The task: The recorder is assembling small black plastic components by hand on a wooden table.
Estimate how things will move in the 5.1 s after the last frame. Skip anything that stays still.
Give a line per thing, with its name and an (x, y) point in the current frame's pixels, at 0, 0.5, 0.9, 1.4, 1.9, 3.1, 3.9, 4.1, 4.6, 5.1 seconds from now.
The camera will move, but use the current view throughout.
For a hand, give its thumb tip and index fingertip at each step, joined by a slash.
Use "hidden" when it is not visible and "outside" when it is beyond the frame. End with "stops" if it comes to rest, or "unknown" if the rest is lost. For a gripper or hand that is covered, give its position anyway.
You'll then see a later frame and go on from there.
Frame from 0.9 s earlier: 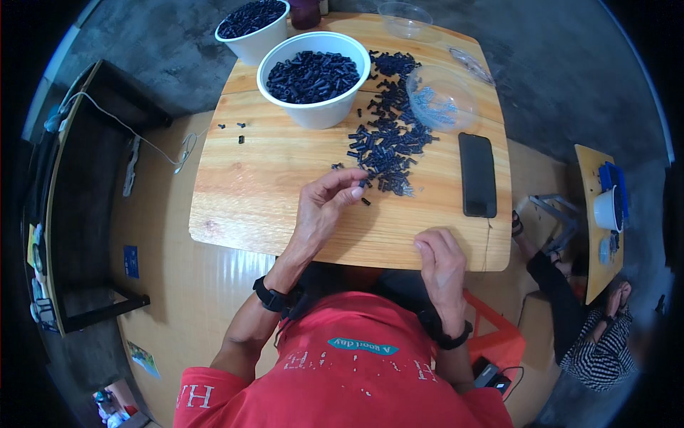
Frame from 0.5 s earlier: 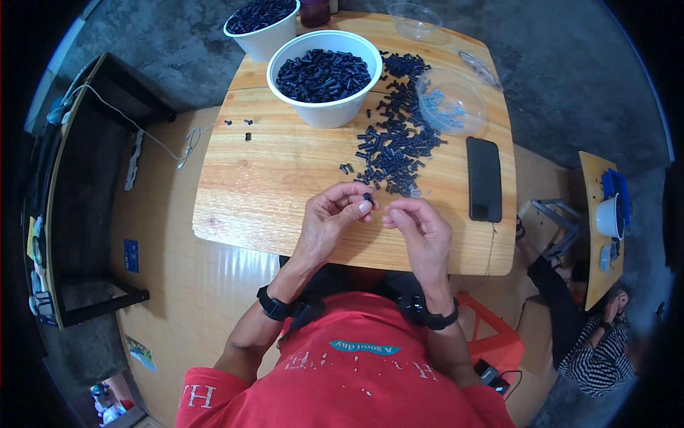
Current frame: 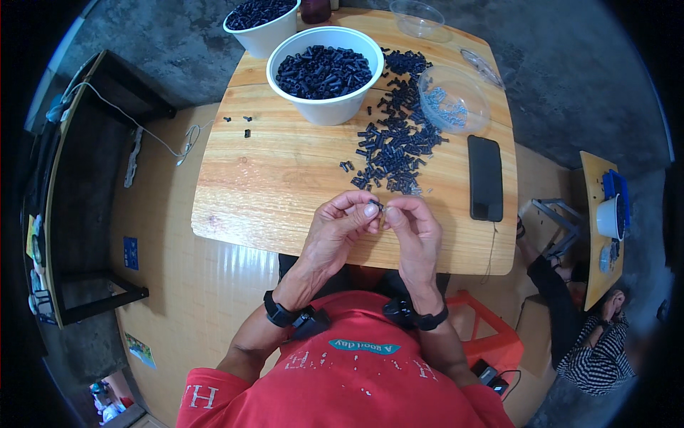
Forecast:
small black plastic sleeve: (377, 205) (377, 214) (384, 219) (382, 217) (370, 224) (358, 216) (368, 228) (371, 226) (378, 233) (377, 241)
small black plastic plunger: (374, 201) (374, 201) (374, 201) (374, 201) (374, 201) (379, 212) (374, 230) (378, 226) (383, 234) (380, 241)
left hand: (369, 209)/(373, 200) (365, 213)/(366, 207) (375, 222)/(375, 215) (376, 222)/(375, 215) (366, 227)/(366, 220) (354, 222)/(357, 213) (362, 231)/(368, 223) (361, 226)/(369, 219) (369, 237)/(374, 231) (367, 242)/(379, 237)
right hand: (390, 211)/(389, 205) (388, 219)/(391, 216) (392, 219)/(393, 215) (392, 220)/(393, 218) (379, 240)/(380, 221) (384, 215)/(383, 210) (380, 227)/(379, 226) (383, 223)/(381, 223) (387, 231)/(385, 231) (381, 241)/(385, 238)

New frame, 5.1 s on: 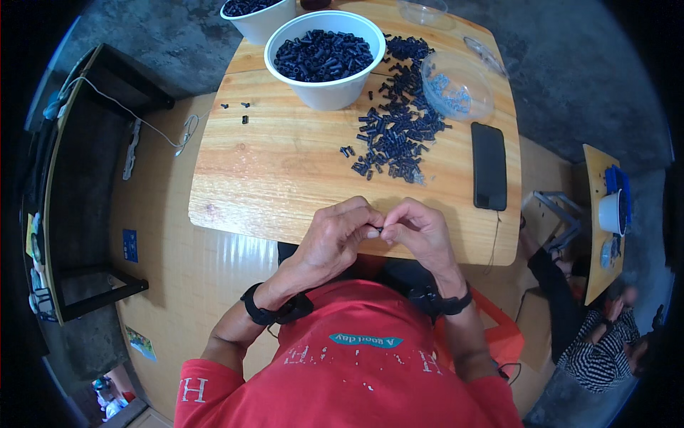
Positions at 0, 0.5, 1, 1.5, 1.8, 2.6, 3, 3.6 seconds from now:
small black plastic sleeve: (378, 229) (385, 230) (388, 238) (385, 244) (381, 242) hidden hidden hidden
small black plastic plunger: (382, 229) (392, 231) (397, 239) (391, 247) (386, 243) hidden hidden hidden
left hand: (368, 230)/(380, 225) (391, 232)/(393, 223) (394, 235)/(396, 229) (387, 246)/(391, 240) (388, 246)/(388, 239) (354, 157)/(359, 147) (378, 152)/(382, 142) (370, 186)/(370, 178)
right hand: (383, 230)/(386, 227) (401, 233)/(390, 208) (410, 241)/(399, 216) (394, 250)/(400, 232) (390, 240)/(395, 232) (514, 243)/(514, 237) (540, 248)/(544, 242) (438, 186)/(435, 177)

